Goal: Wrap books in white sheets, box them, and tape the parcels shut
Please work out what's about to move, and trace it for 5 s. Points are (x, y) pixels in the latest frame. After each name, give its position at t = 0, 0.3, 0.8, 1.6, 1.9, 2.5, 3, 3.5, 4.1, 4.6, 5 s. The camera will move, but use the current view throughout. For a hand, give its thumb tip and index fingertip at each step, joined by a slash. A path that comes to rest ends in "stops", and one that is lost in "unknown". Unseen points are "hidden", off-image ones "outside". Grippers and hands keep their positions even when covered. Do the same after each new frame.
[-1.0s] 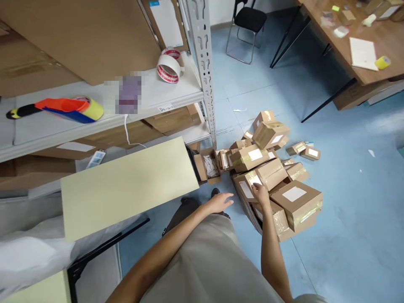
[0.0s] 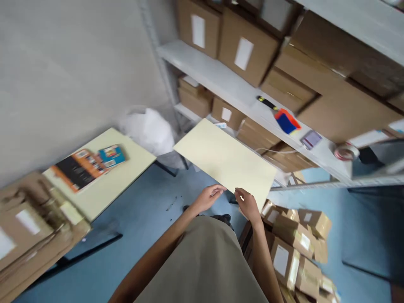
black and orange book: (78, 170) (78, 170) (78, 170) (85, 175) (91, 174) (91, 173) (65, 163) (191, 143) (229, 144) (226, 123) (223, 121)
left hand: (225, 190)/(227, 191) (151, 185)/(161, 185) (59, 201)/(77, 204) (68, 186)/(68, 187) (79, 184)/(77, 186) (71, 193)/(72, 192) (39, 176)/(47, 179) (163, 150)/(169, 151) (209, 124)/(211, 124) (207, 110)/(212, 116) (207, 117)/(210, 123)
right hand: (235, 193)/(232, 189) (182, 181)/(182, 179) (111, 177)/(111, 179) (83, 193)/(87, 183) (90, 194)/(88, 185) (93, 200)/(96, 188) (70, 172)/(79, 180) unknown

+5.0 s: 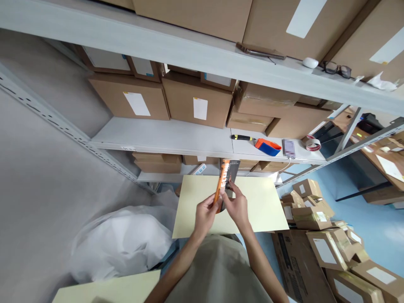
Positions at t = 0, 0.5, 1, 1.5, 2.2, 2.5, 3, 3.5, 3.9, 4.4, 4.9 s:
black and orange book: (226, 183) (242, 193) (282, 188) (282, 180) (286, 180) (283, 177) (280, 180) (280, 180) (273, 175) (249, 177) (214, 180)
left hand: (222, 200)/(223, 199) (229, 190)/(226, 185) (269, 189)/(262, 190) (283, 191)/(278, 189) (276, 182)/(268, 186) (278, 180)/(270, 184) (272, 185)/(259, 183) (271, 183)/(263, 182) (259, 179)/(261, 183) (238, 183)/(229, 184) (199, 184)/(196, 193)
right hand: (223, 191)/(226, 184) (250, 194)/(245, 191) (290, 188)/(277, 185) (281, 185)/(272, 184) (295, 178)/(283, 177) (288, 175)/(278, 173) (279, 178)/(273, 182) (284, 178)/(275, 179) (275, 175)/(273, 179) (256, 174)/(252, 171) (226, 180)/(230, 189)

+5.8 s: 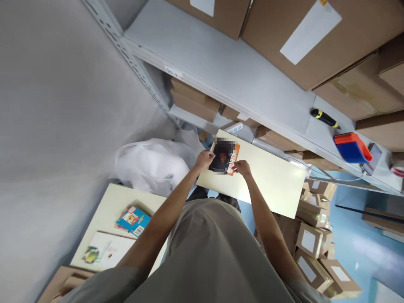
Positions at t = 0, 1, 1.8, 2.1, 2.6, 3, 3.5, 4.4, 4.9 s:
white foam wrapping sheet: hidden (169, 174) (172, 176) (171, 176) (159, 180) (206, 181) (264, 194) (276, 185) (273, 180)
left hand: (213, 156)/(214, 157) (181, 176)/(179, 171) (178, 176)/(180, 174) (178, 176)/(180, 176) (179, 180)/(182, 173) (179, 167)/(165, 142) (241, 157)/(240, 156) (242, 166)/(241, 164) (247, 162)/(246, 153)
right hand: (234, 163)/(232, 166) (181, 170)/(182, 169) (181, 170)/(182, 170) (179, 170)/(180, 171) (171, 161)/(174, 159) (226, 162)/(222, 163) (277, 198)/(269, 188) (290, 181)/(288, 176) (254, 180)/(261, 173)

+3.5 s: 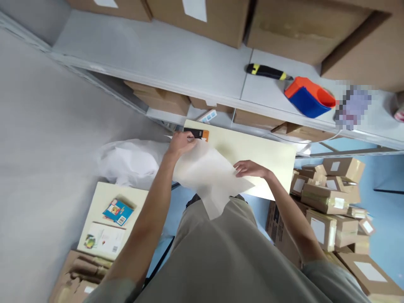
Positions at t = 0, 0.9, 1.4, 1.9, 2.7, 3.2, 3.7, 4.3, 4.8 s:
black and orange book: (197, 136) (197, 136) (197, 136) (197, 136) (194, 143) (223, 158) (270, 180) (268, 168) (265, 169)
white foam wrapping sheet: (208, 173) (248, 167) (243, 161) (237, 161) (241, 161) stops
left hand: (194, 140)/(195, 139) (212, 152)/(212, 150) (216, 147)/(215, 138) (210, 168)/(215, 158) (186, 145)/(184, 150) (212, 156)/(208, 162) (261, 166)/(262, 155) (233, 172)/(232, 160) (231, 168)/(228, 158)
right hand: (235, 178)/(233, 169) (276, 162)/(275, 157) (231, 166)/(240, 158) (229, 166)/(240, 159) (194, 170)/(202, 158) (232, 160)/(243, 152) (279, 183)/(275, 179) (280, 173)/(274, 174) (277, 174)/(274, 172)

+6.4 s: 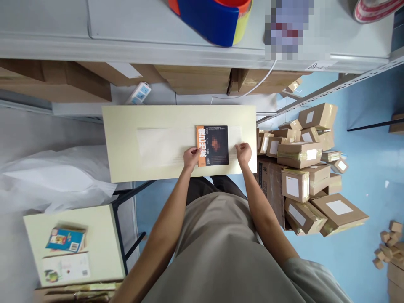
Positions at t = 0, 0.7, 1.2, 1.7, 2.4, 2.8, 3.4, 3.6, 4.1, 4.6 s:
black and orange book: (212, 146) (211, 142) (212, 144) (203, 144) (177, 149) (173, 151) (167, 147) (172, 148) (167, 146) (135, 151)
white foam wrapping sheet: (188, 146) (181, 146) (178, 146) (168, 146) (152, 154) (157, 150) (156, 146) (159, 147) (163, 145) (129, 148)
left hand: (201, 149)/(200, 151) (210, 153)/(199, 148) (213, 157)/(202, 144) (220, 159)/(210, 148) (180, 163)/(184, 167) (174, 161)/(178, 167) (144, 150)/(142, 150) (150, 151)/(147, 150) (174, 149)/(172, 143) (138, 149)/(147, 142)
right hand: (237, 144)/(240, 145) (217, 143)/(216, 144) (222, 135)/(225, 139) (210, 131)/(216, 130) (181, 135)/(177, 128) (166, 136)/(163, 134) (179, 143)/(181, 135) (186, 151)/(194, 149) (177, 148)/(184, 151) (140, 149)/(151, 147)

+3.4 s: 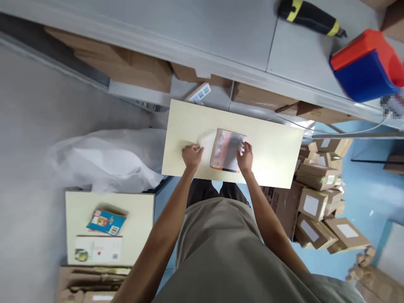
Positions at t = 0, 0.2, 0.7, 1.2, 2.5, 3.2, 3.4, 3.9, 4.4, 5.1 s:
black and orange book: (228, 151) (228, 152) (229, 150) (210, 151) (191, 122) (198, 131) stops
white foam wrapping sheet: (222, 149) (224, 151) (229, 150) (210, 149) (191, 120) (198, 128) stops
flattened cardboard box with white labels: hidden hidden hidden hidden hidden hidden hidden (115, 293) (123, 288) outside
left hand: (202, 148)/(199, 148) (209, 150)/(208, 149) (232, 154)/(228, 147) (215, 150)/(214, 143) (204, 129)/(196, 119) (172, 233)/(170, 225) (155, 282)/(153, 271) outside outside outside
right hand: (238, 150)/(239, 142) (241, 158)/(244, 156) (239, 154)/(241, 158) (217, 150)/(218, 149) (206, 130)/(207, 126) (206, 201)/(206, 184) (196, 232)/(195, 213) outside/(152, 285) (143, 295)/(149, 291) outside

